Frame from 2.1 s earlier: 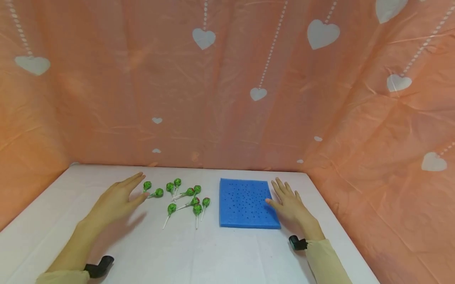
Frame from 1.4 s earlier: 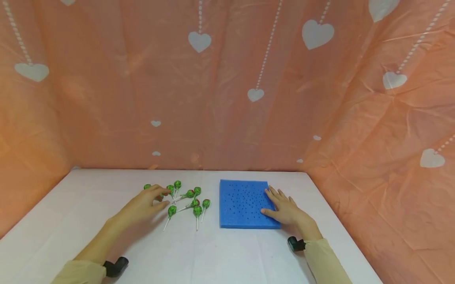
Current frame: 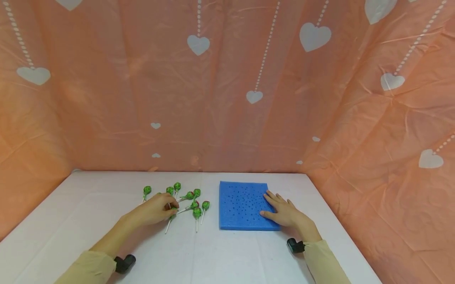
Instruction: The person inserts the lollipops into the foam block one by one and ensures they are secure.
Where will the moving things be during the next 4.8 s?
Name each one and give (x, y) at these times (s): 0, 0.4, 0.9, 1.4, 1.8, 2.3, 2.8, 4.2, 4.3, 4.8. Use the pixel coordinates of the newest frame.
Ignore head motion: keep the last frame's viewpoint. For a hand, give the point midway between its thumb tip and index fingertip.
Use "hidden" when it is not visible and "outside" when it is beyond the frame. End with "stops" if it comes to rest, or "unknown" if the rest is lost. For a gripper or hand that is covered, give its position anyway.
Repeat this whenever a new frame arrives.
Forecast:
green lollipop: (172, 215) (177, 208) (192, 190) (210, 181) (221, 176) (227, 172) (228, 172) (229, 179) stops
left hand: (175, 212) (179, 205) (192, 191) (210, 182) (219, 175) (226, 171) (227, 173) (225, 176) (223, 175) (211, 179)

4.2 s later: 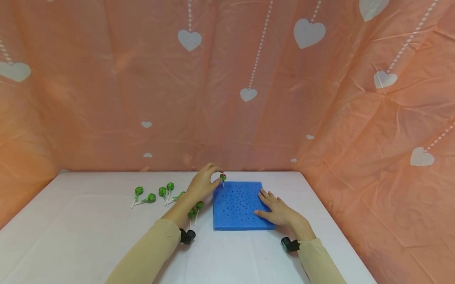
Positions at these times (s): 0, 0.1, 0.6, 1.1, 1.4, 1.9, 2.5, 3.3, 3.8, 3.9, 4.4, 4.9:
green lollipop: (200, 206) (200, 206) (200, 206) (200, 206) (200, 206) (201, 205) (202, 200) (209, 185) (215, 175) (218, 173) (228, 170) (229, 172)
left hand: (219, 176) (217, 175) (204, 179) (201, 196) (199, 203) (200, 205) (200, 201) (207, 184) (213, 173) (216, 173) (226, 170) (228, 173)

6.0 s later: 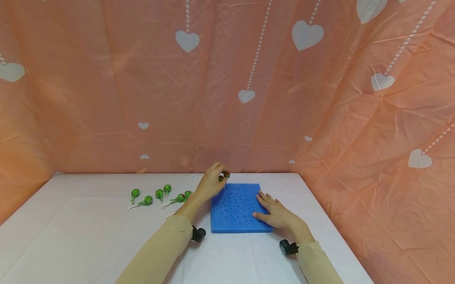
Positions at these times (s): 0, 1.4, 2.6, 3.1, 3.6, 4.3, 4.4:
green lollipop: (189, 216) (189, 216) (189, 216) (187, 217) (187, 218) (191, 209) (193, 206)
left hand: (225, 176) (220, 177) (187, 210) (187, 215) (188, 216) (190, 208) (191, 206)

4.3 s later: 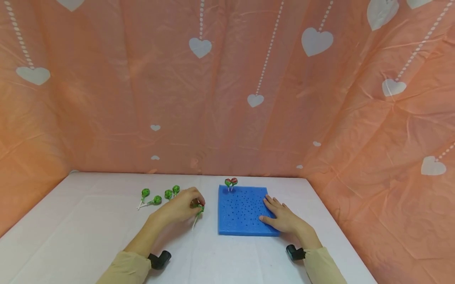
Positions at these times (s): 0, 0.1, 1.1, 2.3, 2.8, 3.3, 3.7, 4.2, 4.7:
green lollipop: (200, 210) (201, 207) (215, 185) (238, 175) (241, 177) (241, 179) stops
left hand: (199, 208) (200, 207) (215, 186) (238, 175) (241, 178) (240, 179) (239, 182) (239, 181) (236, 175)

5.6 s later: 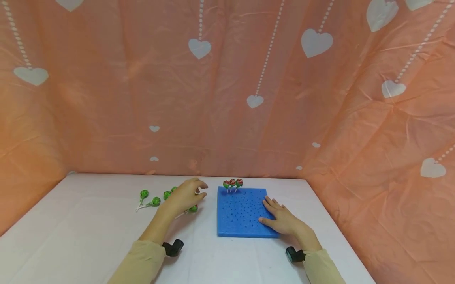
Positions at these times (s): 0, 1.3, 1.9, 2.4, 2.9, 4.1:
green lollipop: (193, 208) (194, 208) (200, 194) (211, 186) (224, 181) (247, 177)
left hand: (204, 193) (195, 210) (203, 198) (214, 188) (227, 181) (247, 178)

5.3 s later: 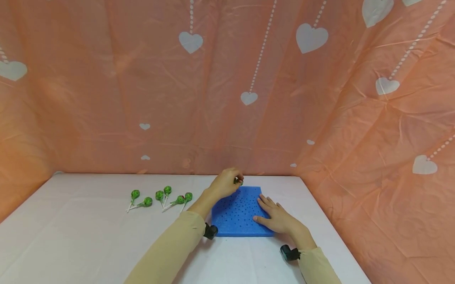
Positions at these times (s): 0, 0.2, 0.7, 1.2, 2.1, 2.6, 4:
green lollipop: (180, 200) (180, 200) (180, 200) (180, 200) (180, 200) (181, 198) (185, 191)
left hand: (240, 182) (240, 182) (240, 182) (229, 176) (189, 185) (181, 198) (184, 190)

